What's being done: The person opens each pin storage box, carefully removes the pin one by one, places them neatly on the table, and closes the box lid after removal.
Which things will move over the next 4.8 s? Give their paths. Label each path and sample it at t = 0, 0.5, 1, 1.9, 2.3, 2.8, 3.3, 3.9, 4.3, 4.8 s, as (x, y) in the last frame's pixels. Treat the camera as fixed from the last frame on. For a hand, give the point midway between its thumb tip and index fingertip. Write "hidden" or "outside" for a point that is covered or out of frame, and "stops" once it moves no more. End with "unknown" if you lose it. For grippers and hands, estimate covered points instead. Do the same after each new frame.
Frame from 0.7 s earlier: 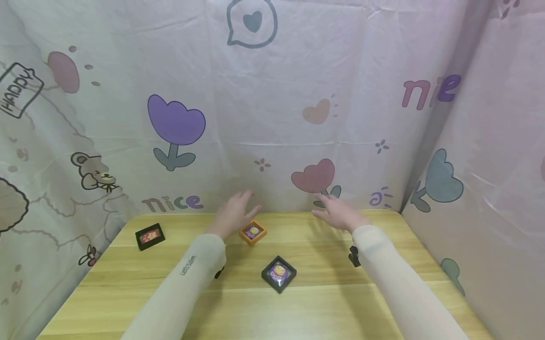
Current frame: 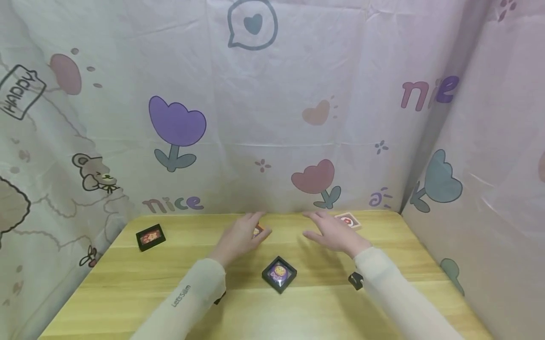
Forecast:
black square pin box with clear window: (278, 274) (278, 274) (278, 274) (279, 272) (278, 275) (271, 285) (272, 286) (272, 288) (275, 284) (277, 270)
round purple pin with yellow face: (278, 273) (278, 273) (278, 273) (279, 271) (277, 274) (273, 284) (271, 285) (272, 288) (276, 284) (277, 270)
left hand: (263, 223) (269, 245) (266, 267) (267, 284) (267, 288) (267, 290) (268, 291) (267, 290) (269, 283) (268, 266)
right hand: (299, 224) (293, 246) (289, 264) (284, 274) (282, 281) (274, 291) (272, 292) (276, 284) (273, 283) (274, 270)

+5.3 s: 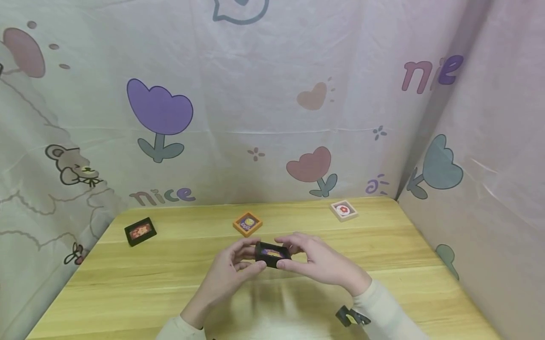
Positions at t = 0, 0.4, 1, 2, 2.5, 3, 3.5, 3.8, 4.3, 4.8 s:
left hand: (258, 254) (258, 259) (263, 264) (258, 264) (255, 260) (251, 256) (254, 260) (257, 263) (263, 261) (265, 260)
right hand: (271, 253) (268, 259) (267, 266) (272, 274) (266, 267) (263, 255) (265, 260) (267, 260) stops

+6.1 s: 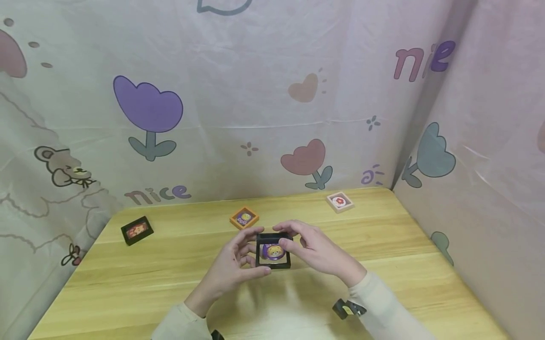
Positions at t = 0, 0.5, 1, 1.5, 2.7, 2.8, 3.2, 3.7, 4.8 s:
round purple pin with yellow face: (273, 251) (274, 252) (275, 256) (273, 259) (269, 262) stops
left hand: (260, 250) (261, 251) (263, 256) (262, 259) (256, 246) (255, 246) stops
right hand: (272, 237) (271, 231) (272, 234) (272, 236) (269, 238) (269, 239) (275, 236) (269, 251) (257, 264)

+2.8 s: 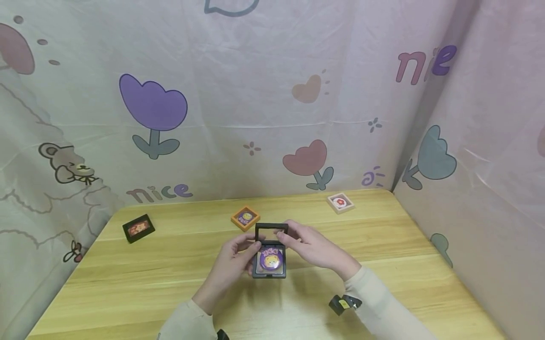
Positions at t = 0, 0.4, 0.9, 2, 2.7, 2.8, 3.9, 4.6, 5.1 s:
round purple pin with yellow face: (271, 260) (268, 257) (268, 254) (270, 257) (275, 257) (277, 257) (325, 248) (331, 250) (331, 251)
right hand: (272, 238) (277, 235) (271, 250) (259, 262) (262, 260) (264, 259) (316, 252) (322, 256) (323, 257)

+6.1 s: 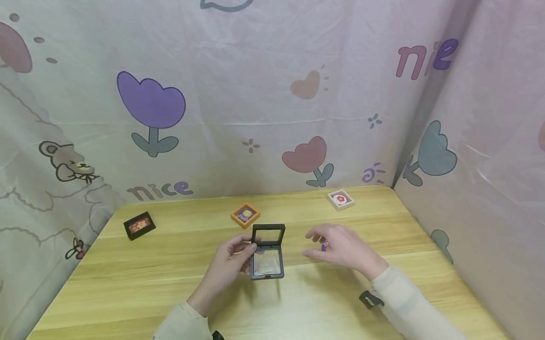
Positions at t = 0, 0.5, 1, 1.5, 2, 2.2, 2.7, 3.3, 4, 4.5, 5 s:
black square pin box with clear window: (267, 251) (271, 254) (272, 255) (273, 254) (277, 252) (279, 252) (279, 249) (276, 256) stops
left hand: (251, 247) (255, 248) (257, 249) (257, 249) (262, 256) (263, 258) (262, 254) stops
right hand: (301, 247) (285, 242) (279, 237) (276, 238) (280, 234) (281, 234) (283, 233) (280, 243) (278, 255) stops

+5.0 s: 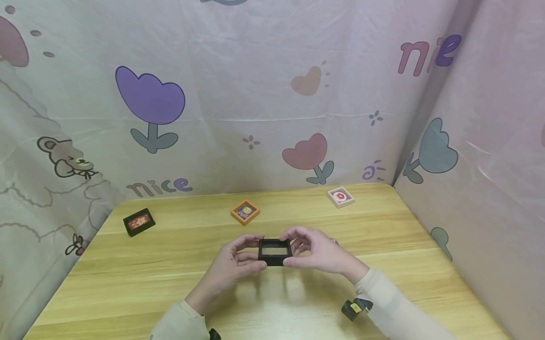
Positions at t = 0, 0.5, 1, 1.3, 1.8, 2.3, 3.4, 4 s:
black square pin box with clear window: (274, 252) (274, 249) (271, 244) (273, 245) (274, 246) (278, 244) (311, 218) (323, 217)
left hand: (260, 252) (258, 253) (256, 251) (258, 251) (260, 252) (263, 251) (273, 266) (274, 276)
right hand: (277, 255) (277, 254) (277, 239) (277, 240) (277, 243) (277, 246) (308, 220) (321, 218)

